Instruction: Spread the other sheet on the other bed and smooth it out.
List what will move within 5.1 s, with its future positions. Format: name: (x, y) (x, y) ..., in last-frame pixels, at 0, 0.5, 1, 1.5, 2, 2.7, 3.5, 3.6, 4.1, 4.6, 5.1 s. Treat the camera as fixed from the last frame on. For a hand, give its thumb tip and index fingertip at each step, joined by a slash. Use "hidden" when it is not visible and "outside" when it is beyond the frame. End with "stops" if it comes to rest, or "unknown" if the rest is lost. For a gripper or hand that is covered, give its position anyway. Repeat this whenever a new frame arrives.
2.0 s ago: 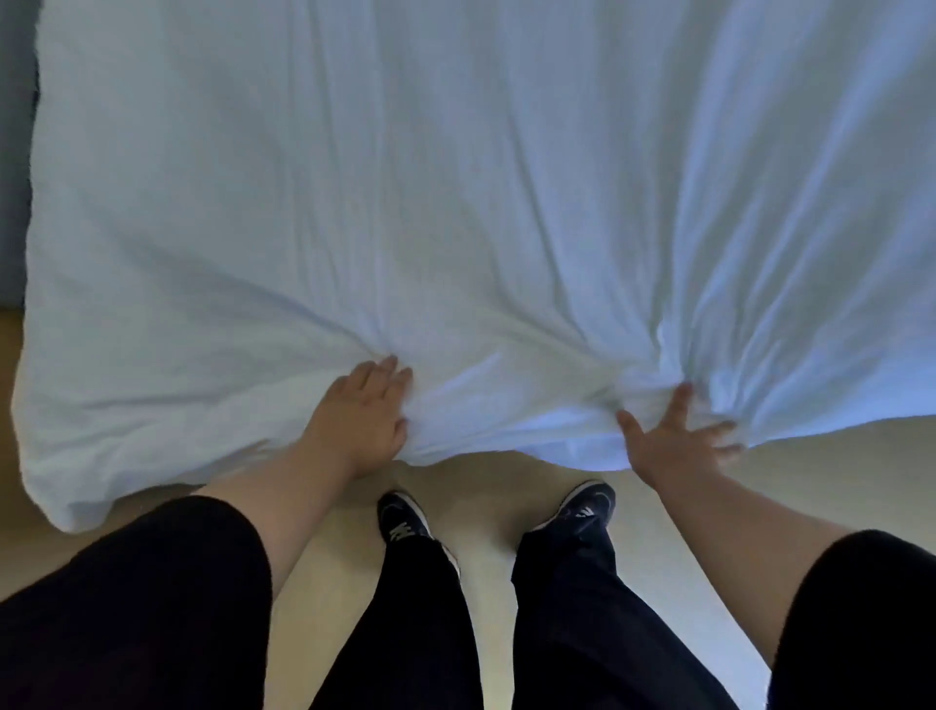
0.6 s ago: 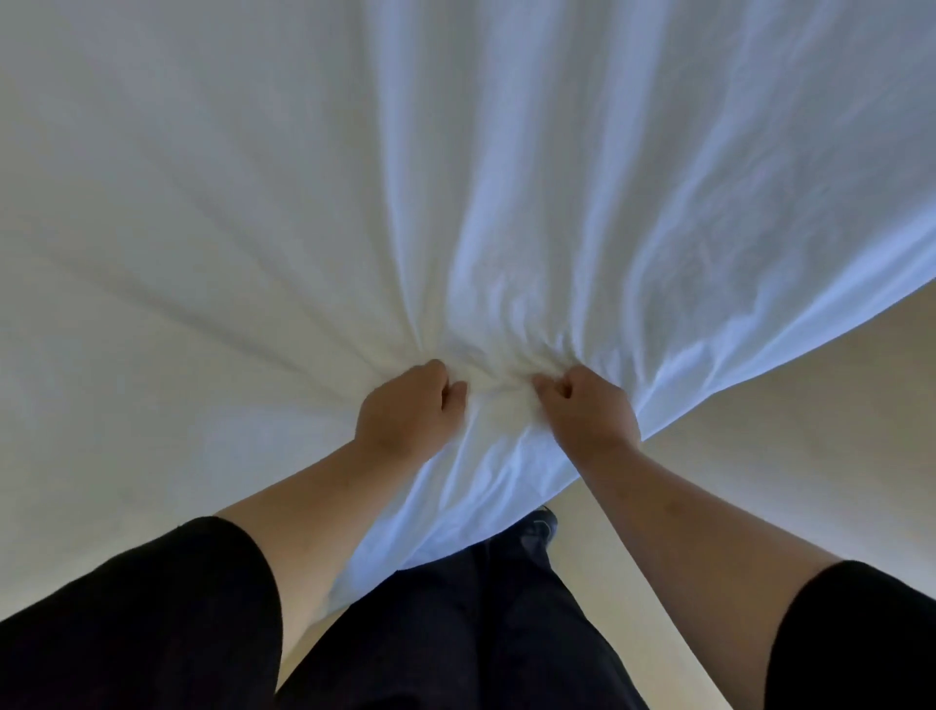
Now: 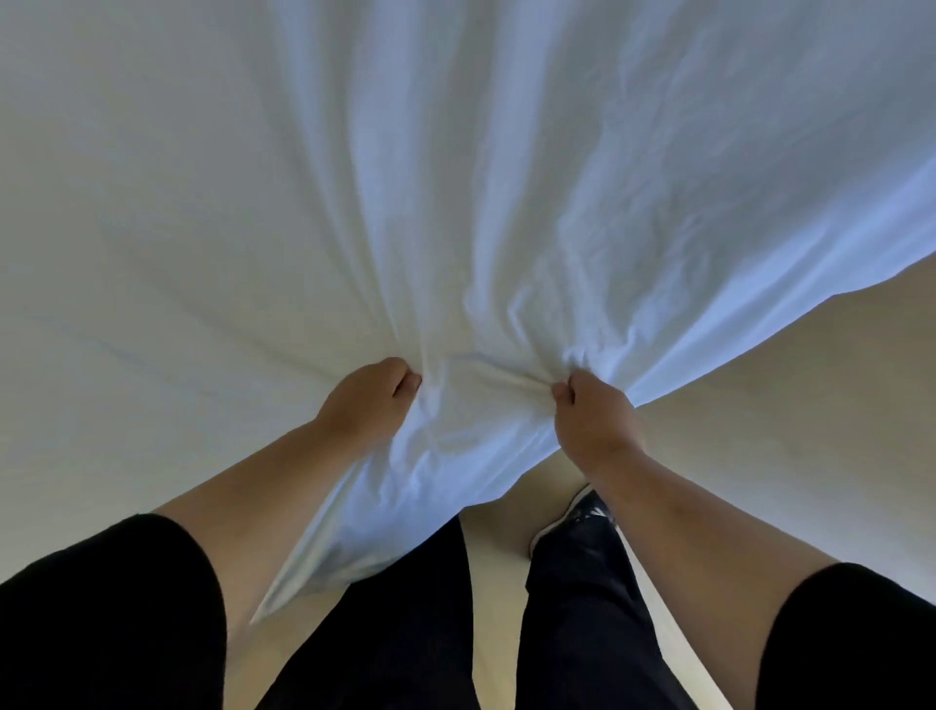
white duvet sheet: (409, 242) (422, 152) (493, 112) (641, 47) (715, 65) outside (720, 135) (728, 146) (816, 161) (798, 154) (891, 111)
left hand: (406, 373)/(390, 397) (445, 354)/(432, 356) (546, 246)/(507, 209) (789, 216)/(734, 186) (834, 217)/(780, 219) (921, 232)/(925, 230) (786, 270)/(770, 236) (783, 277)/(777, 255) outside/(902, 316) (876, 321)/(876, 301) outside
right hand: (567, 381)/(572, 410) (597, 367)/(614, 388) (589, 198)/(596, 155) (821, 185)/(819, 137) (891, 234)/(846, 200) outside (932, 224)/(910, 192) outside/(917, 195) outside outside outside

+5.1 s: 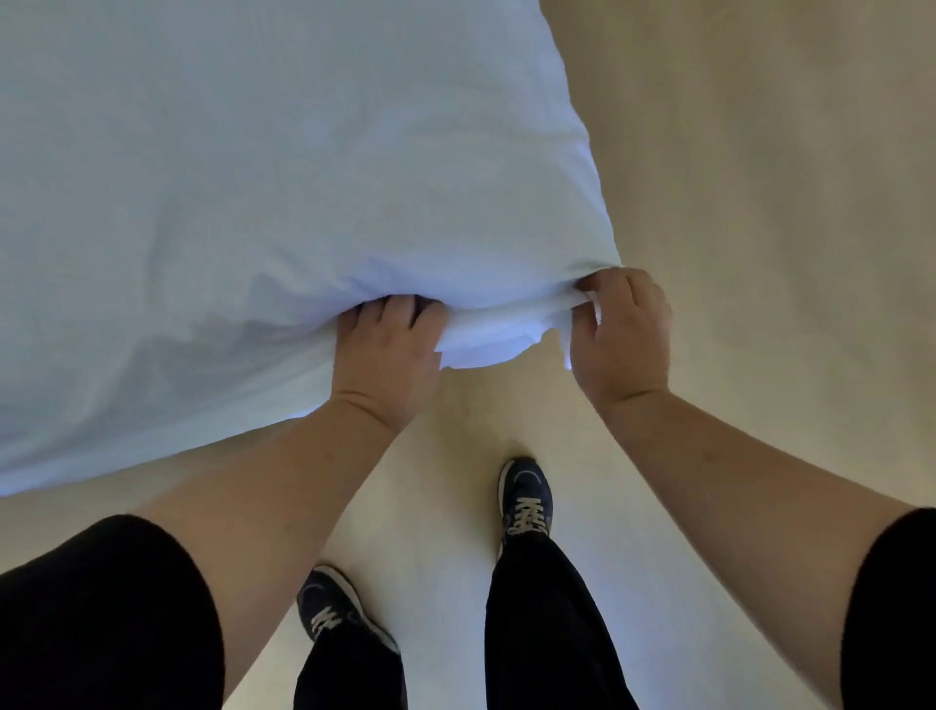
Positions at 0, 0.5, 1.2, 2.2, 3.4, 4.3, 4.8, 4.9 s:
white duvet sheet: (278, 198) (275, 110) outside (308, 2) outside stops
left hand: (415, 348)/(418, 321) (503, 394)/(469, 406) (109, 260)/(70, 225) (570, 288)/(551, 207) outside unknown
right hand: (592, 310)/(586, 298) (623, 352)/(675, 364) (341, 250)/(342, 214) (575, 269)/(588, 266) outside unknown

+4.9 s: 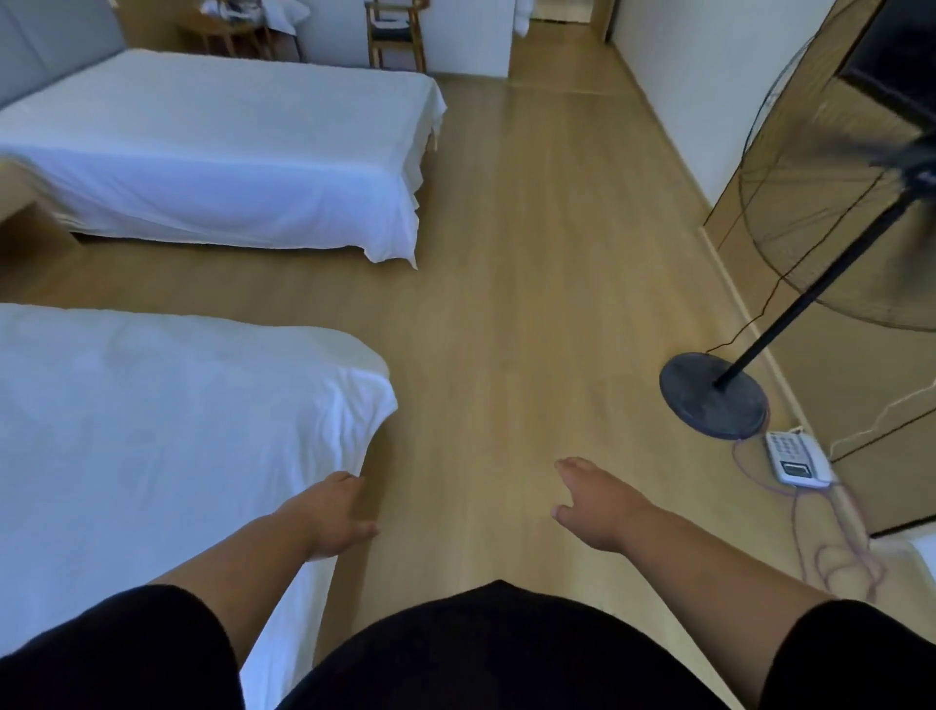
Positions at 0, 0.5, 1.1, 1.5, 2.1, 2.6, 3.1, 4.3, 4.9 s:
white duvet sheet: (161, 447) (161, 447) (161, 447) (161, 447) (161, 447) (161, 447) (161, 447) outside outside
left hand: (381, 523)/(367, 481) (355, 348)/(332, 323) (310, 251)/(285, 244) (285, 208)/(254, 212) (161, 193)/(122, 202) (58, 178)/(16, 192) outside outside outside
right hand: (553, 502)/(558, 453) (440, 323)/(433, 297) (378, 221)/(378, 210) (340, 160)/(333, 157) (182, 144)/(162, 142) (85, 140)/(62, 143) outside outside outside

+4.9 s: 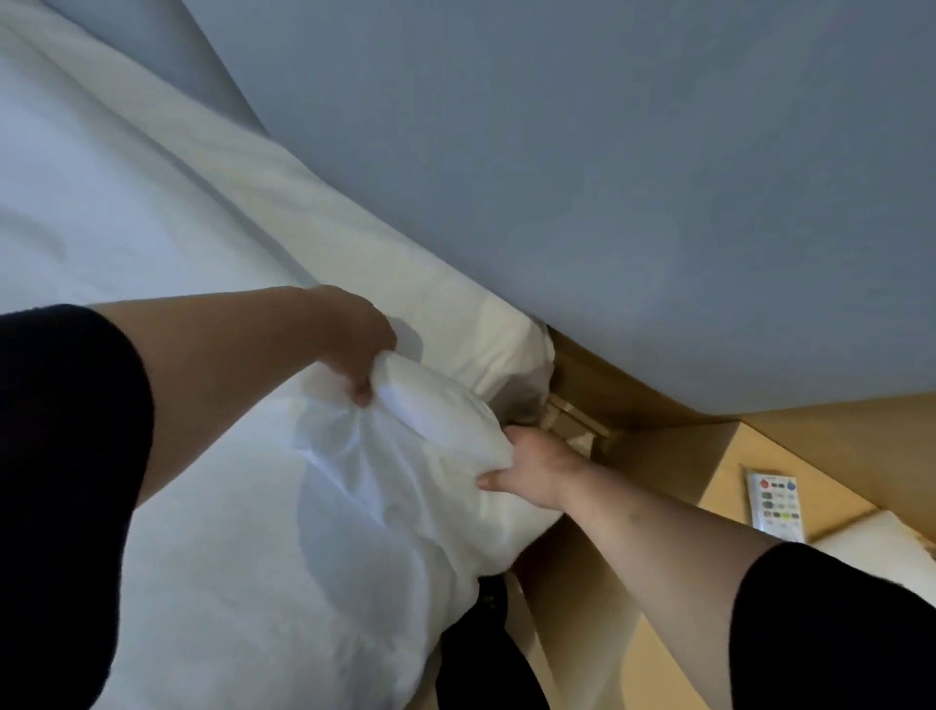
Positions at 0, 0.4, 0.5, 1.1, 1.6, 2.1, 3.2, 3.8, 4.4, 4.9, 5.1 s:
white duvet sheet: (234, 490) (252, 483) (289, 481) outside outside outside (113, 403) outside outside outside outside
left hand: (372, 404)/(380, 365) (396, 251)/(388, 207) (411, 270)/(416, 226) (173, 560)/(156, 488) outside outside outside outside outside outside outside
right hand: (472, 479)/(484, 440) (560, 342)/(602, 353) (564, 362)/(598, 365) (285, 404)/(301, 342) outside outside (65, 233)/(65, 186) outside outside outside outside

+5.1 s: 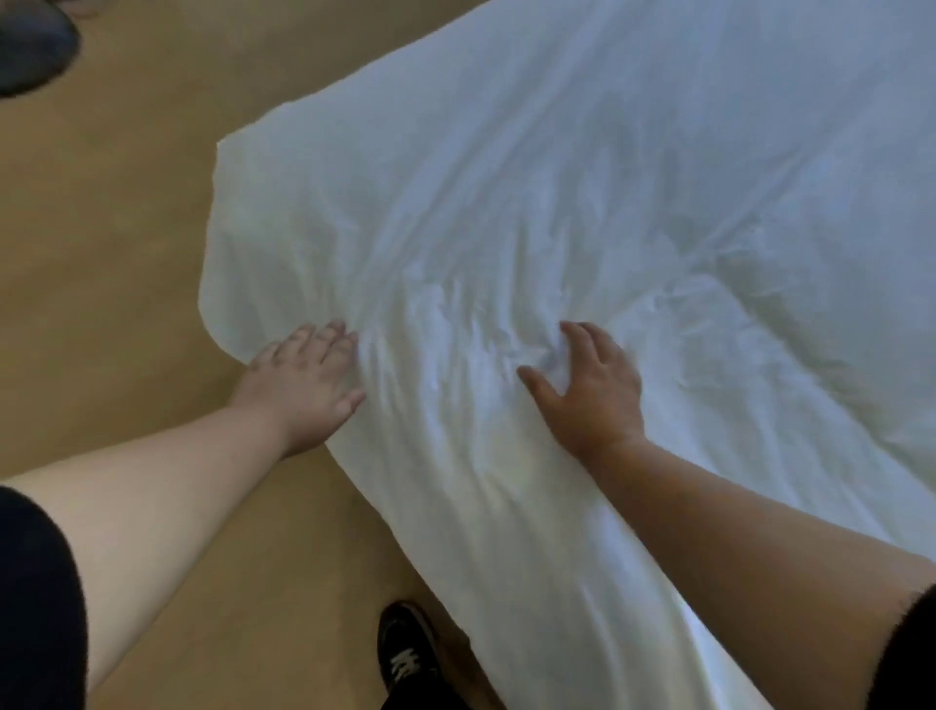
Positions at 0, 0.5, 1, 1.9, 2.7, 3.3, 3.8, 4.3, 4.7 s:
white duvet sheet: (614, 278) (583, 274) (581, 194) (472, 184) (458, 210) (532, 262) (541, 287) (883, 276) (883, 276)
left hand: (364, 383)/(349, 326) (445, 354)/(440, 289) (202, 221)/(191, 172) (270, 167)/(274, 160) (241, 178)/(237, 163) (318, 140)/(348, 116) (223, 252)/(286, 203) (4, 22)/(131, 3) outside
right hand: (524, 364)/(565, 320) (597, 345)/(671, 323) (312, 233)/(326, 195) (261, 129)/(295, 142) (261, 154)/(294, 154) (361, 168)/(400, 137) (236, 308)/(279, 268) (125, 176)/(259, 144) unknown

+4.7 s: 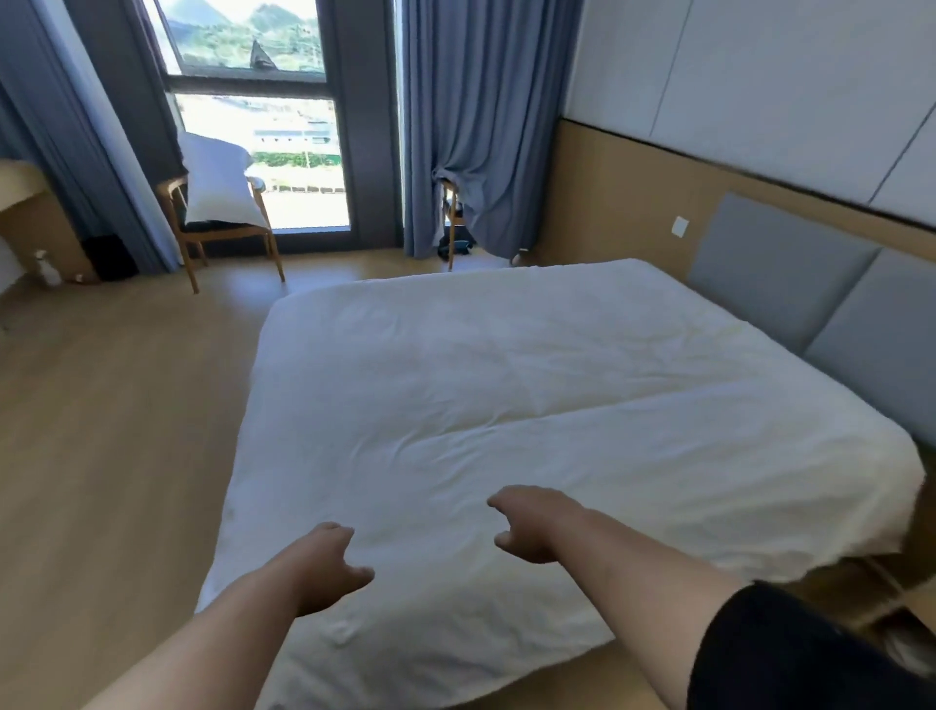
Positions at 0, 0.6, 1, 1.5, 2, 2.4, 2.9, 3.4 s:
white duvet sheet: (526, 417) (526, 417) (526, 417) (526, 417) (526, 417) (526, 417) (634, 365) (741, 362)
left hand: (371, 562)/(347, 519) (435, 546)/(429, 494) (559, 527)/(545, 484) (708, 497)/(683, 460) (677, 417)/(661, 403) (642, 393)/(626, 389) (646, 359)/(622, 349) (761, 348)/(754, 338)
right hand: (499, 531)/(492, 496) (582, 572)/(589, 525) (723, 579)/(722, 540) (887, 547)/(869, 519) (788, 433)/(773, 423) (675, 395)/(662, 387) (669, 357)/(665, 348) (764, 351)/(769, 351)

